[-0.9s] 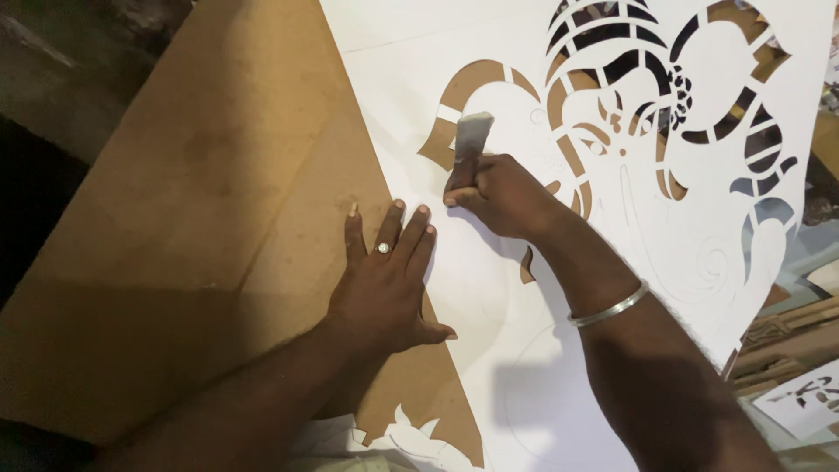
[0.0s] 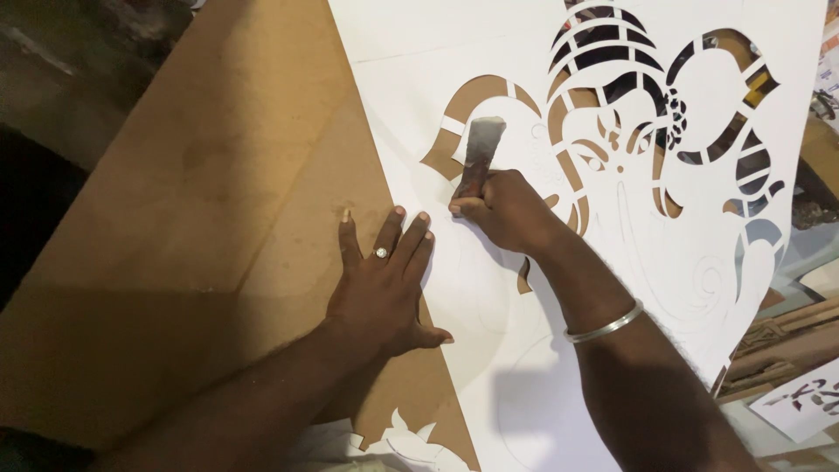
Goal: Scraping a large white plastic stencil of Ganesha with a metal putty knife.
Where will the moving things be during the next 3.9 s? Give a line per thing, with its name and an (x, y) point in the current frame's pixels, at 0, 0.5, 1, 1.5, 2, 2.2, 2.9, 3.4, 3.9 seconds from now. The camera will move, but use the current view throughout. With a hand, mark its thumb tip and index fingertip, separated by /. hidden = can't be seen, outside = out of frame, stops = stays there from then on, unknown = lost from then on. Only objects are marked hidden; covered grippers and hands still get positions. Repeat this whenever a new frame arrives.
metal putty knife: (477, 161) (484, 161) (493, 161) (506, 168) (514, 174) (518, 178) (526, 191) (530, 200) (531, 210)
right hand: (454, 207)/(463, 210) (458, 207)/(473, 214) (460, 209)/(471, 216) (468, 212)/(483, 228) (472, 216)/(487, 235) (473, 219)/(487, 239) (478, 224)/(488, 247) (479, 228)/(486, 252) (480, 232)/(485, 252)

